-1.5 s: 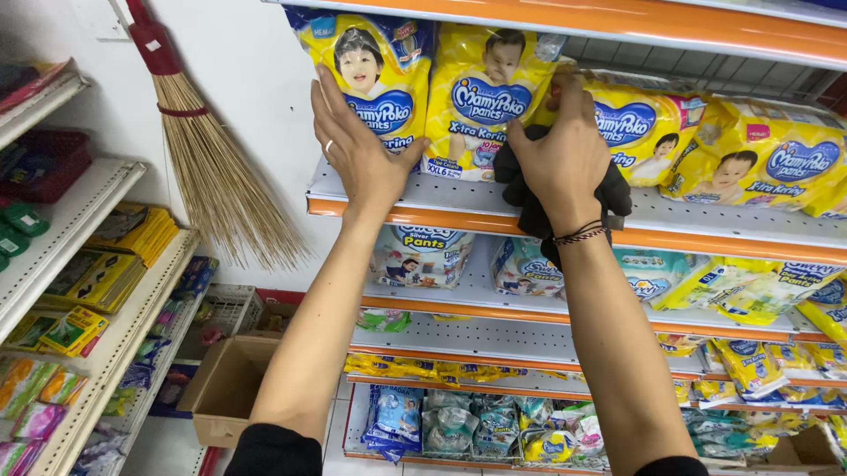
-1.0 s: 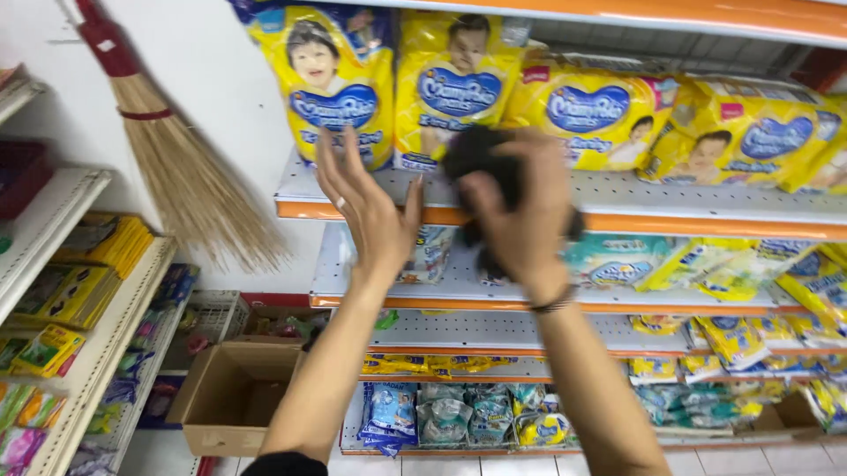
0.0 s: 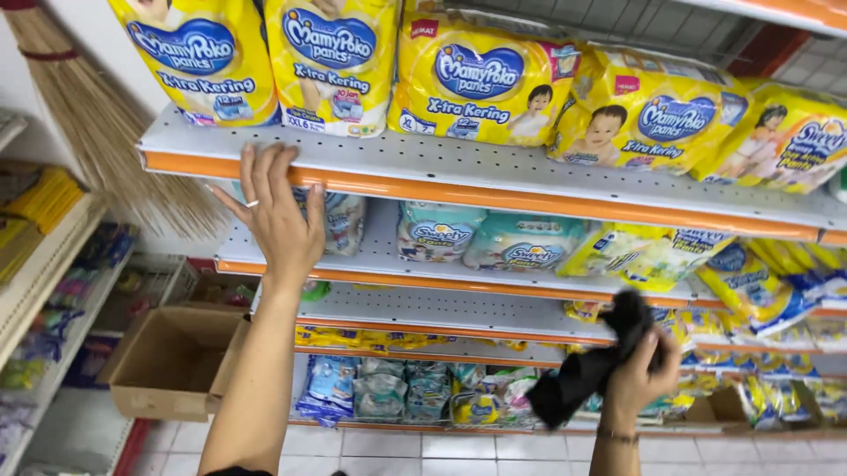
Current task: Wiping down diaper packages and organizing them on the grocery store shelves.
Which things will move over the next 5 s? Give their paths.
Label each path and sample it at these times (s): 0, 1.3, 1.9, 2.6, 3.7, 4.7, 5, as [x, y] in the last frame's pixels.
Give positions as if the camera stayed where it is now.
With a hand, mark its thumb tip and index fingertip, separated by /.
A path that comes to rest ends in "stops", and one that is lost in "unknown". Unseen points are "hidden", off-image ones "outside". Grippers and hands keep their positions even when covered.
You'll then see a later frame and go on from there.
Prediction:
black cloth: [596, 360] [484, 378] [475, 336] [489, 330] [489, 343] [440, 366] [471, 387]
yellow Sweety XL4 diaper pack: hidden hidden [430, 370] [430, 370] [424, 350] [443, 391] [443, 391]
left hand: [319, 180]/[291, 151] [441, 396]/[426, 377] [430, 369]/[421, 353] [444, 355]/[435, 340] [418, 319]/[386, 299] [423, 364]/[406, 317] [417, 362]/[407, 315]
right hand: [652, 335]/[652, 330] [487, 365]/[504, 348] [463, 350]/[470, 331] [478, 330]/[484, 315] [475, 343]/[482, 328] [428, 385]/[421, 374] [479, 379]/[476, 371]

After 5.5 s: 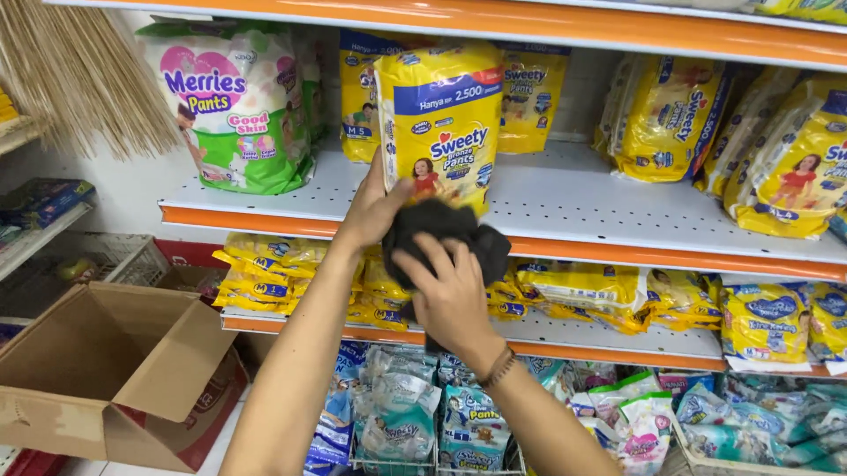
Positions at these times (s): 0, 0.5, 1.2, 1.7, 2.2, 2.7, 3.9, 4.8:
black cloth: [443, 245] [569, 151] [551, 254] [495, 365] [646, 244] [525, 239] [521, 226] [521, 226]
yellow Sweety XL4 diaper pack: [442, 132] [468, 153] [467, 314] [381, 210] [470, 160] [407, 135] [407, 120] [412, 131]
yellow Sweety M5 diaper pack: [529, 100] [529, 100] [529, 100] [529, 100] [529, 100] [529, 100] [529, 100] [579, 116]
left hand: [410, 176]/[406, 136] [449, 192]/[439, 164] [392, 301]/[423, 276] [317, 250]/[334, 221] [410, 201]/[385, 176] [352, 175]/[350, 159] [363, 169]/[358, 156] [361, 160]/[356, 149]
right hand: [423, 291]/[398, 255] [541, 177]/[564, 121] [526, 285]/[511, 290] [507, 337]/[489, 302] [650, 217]/[663, 188] [474, 199]/[480, 176] [547, 130]/[560, 121] [588, 135]/[613, 130]

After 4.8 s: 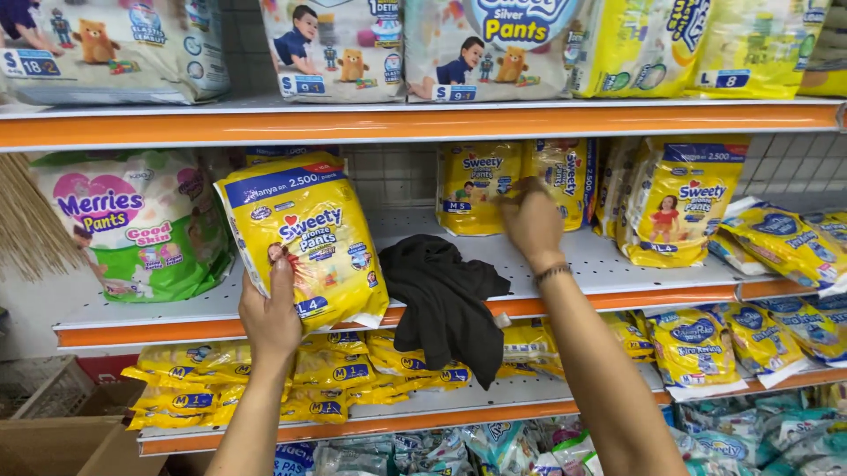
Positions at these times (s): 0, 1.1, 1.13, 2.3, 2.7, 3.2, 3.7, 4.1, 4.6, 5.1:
black cloth: [443, 297] [443, 297] [443, 297] [544, 288] [543, 290] [543, 288] [460, 281] [440, 287] [586, 282] [528, 268]
yellow Sweety XL4 diaper pack: [304, 241] [302, 226] [303, 225] [393, 197] [411, 188] [397, 188] [320, 198] [316, 201] [389, 203] [380, 199]
left hand: [280, 259]/[278, 248] [292, 249]/[279, 239] [292, 249]/[278, 239] [361, 202]/[359, 191] [388, 188]/[381, 187] [369, 196]/[354, 197] [295, 228]/[298, 212] [290, 229]/[295, 212] [358, 226]/[351, 213] [375, 243]/[338, 203]
right hand: [495, 197]/[517, 189] [462, 170]/[476, 138] [466, 169]/[478, 134] [558, 300]/[537, 270] [558, 301]/[538, 267] [560, 295]/[541, 264] [439, 274]/[431, 241] [464, 297]/[435, 276] [573, 257]/[579, 221] [471, 150]/[482, 130]

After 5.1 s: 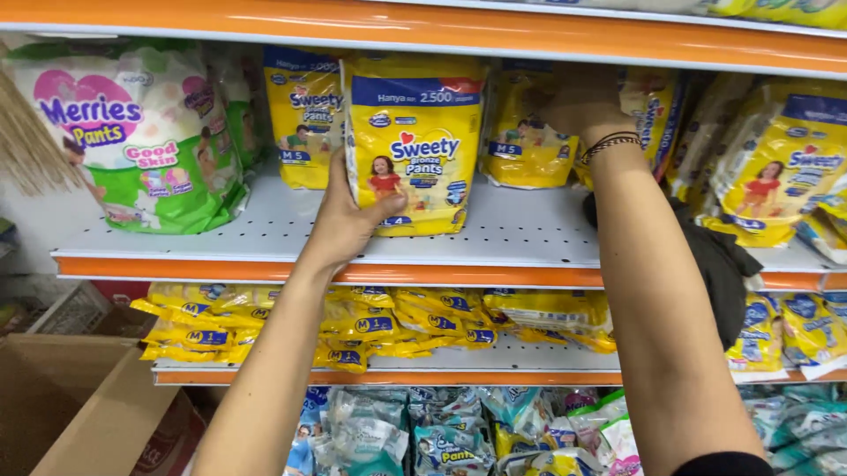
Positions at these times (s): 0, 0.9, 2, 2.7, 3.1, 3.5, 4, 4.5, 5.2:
yellow Sweety M5 diaper pack: [532, 130] [533, 148] [531, 159] [525, 158] stops
left hand: [403, 197]/[363, 146] [405, 198]/[358, 147] [405, 199]/[357, 144] [407, 204]/[357, 140] [401, 202]/[349, 138] stops
right hand: [524, 97]/[538, 73] [544, 129]/[569, 74] [517, 150]/[537, 69] [514, 160]/[534, 81] [517, 166]/[526, 86] [513, 167]/[537, 83] [519, 152]/[538, 63] [512, 158]/[534, 62] [513, 150]/[533, 66]

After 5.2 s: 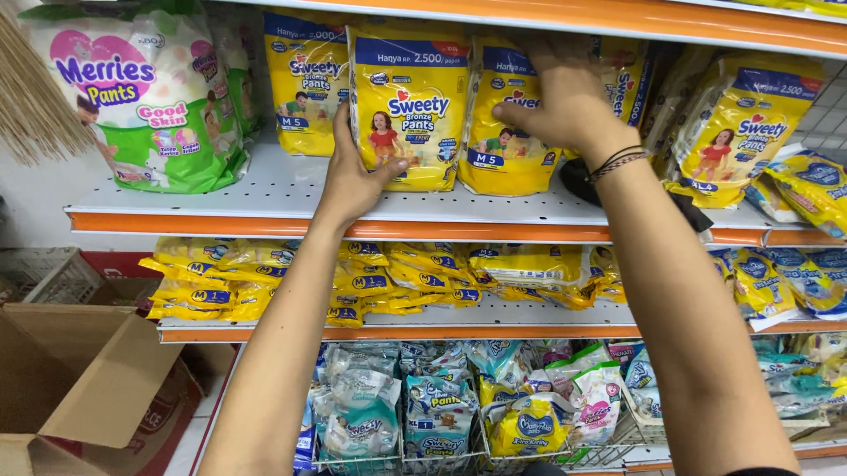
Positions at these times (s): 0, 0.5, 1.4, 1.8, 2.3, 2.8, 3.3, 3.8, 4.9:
yellow Sweety XL4 diaper pack: [408, 110] [410, 109] [410, 110] [421, 104] [435, 98] [437, 92] [441, 94] [446, 84] [450, 83]
yellow Sweety M5 diaper pack: [508, 122] [515, 118] [515, 119] [516, 118] [518, 107] [513, 99] [517, 99] [525, 91] [533, 88]
left hand: [405, 162]/[347, 98] [406, 162]/[345, 98] [414, 171]/[352, 99] [420, 170]/[358, 94] [426, 155]/[374, 91] [404, 134]/[403, 80] [418, 142]/[413, 110] [471, 157]/[438, 122] [473, 160]/[445, 130]
right hand: [500, 112]/[519, 35] [503, 103]/[525, 27] [501, 134]/[529, 35] [502, 150]/[512, 45] [506, 131]/[507, 44] [510, 122]/[515, 46] [515, 118]/[520, 39] [525, 100]/[533, 53] [571, 117]/[641, 74]

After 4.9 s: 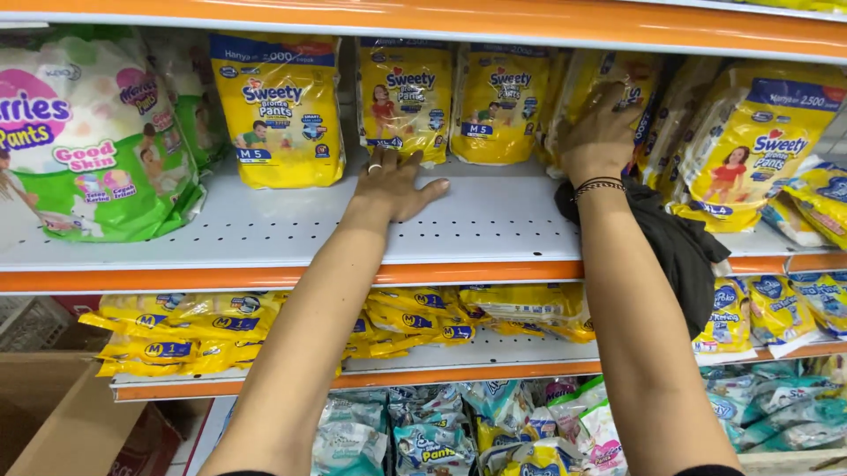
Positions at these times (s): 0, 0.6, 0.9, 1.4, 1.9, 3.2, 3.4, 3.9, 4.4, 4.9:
black cloth: [672, 251] [630, 240] [560, 231] [256, 262] [503, 243] [665, 308] [654, 258] [517, 347] [533, 416] [565, 473]
yellow Sweety M5 diaper pack: [281, 112] [281, 112] [281, 112] [281, 112] [294, 104] [539, 318] [552, 328] [448, 339] [408, 300] [489, 325]
left hand: [448, 183]/[418, 149] [446, 156]/[429, 139] [380, 148]/[364, 120] [243, 108]/[200, 88] [304, 117]/[247, 82] [508, 357]/[513, 291] [547, 375]/[475, 285] [435, 288]/[446, 273] [326, 287]/[382, 259] [393, 291]/[443, 269]
right hand: [556, 129]/[630, 82] [594, 229]/[616, 183] [548, 228]/[553, 188] [234, 267]/[229, 219] [513, 228]/[514, 200] [688, 296]/[685, 228] [683, 219]/[663, 206] [471, 309]/[464, 244] [558, 441]/[558, 398] [526, 414]/[543, 373]

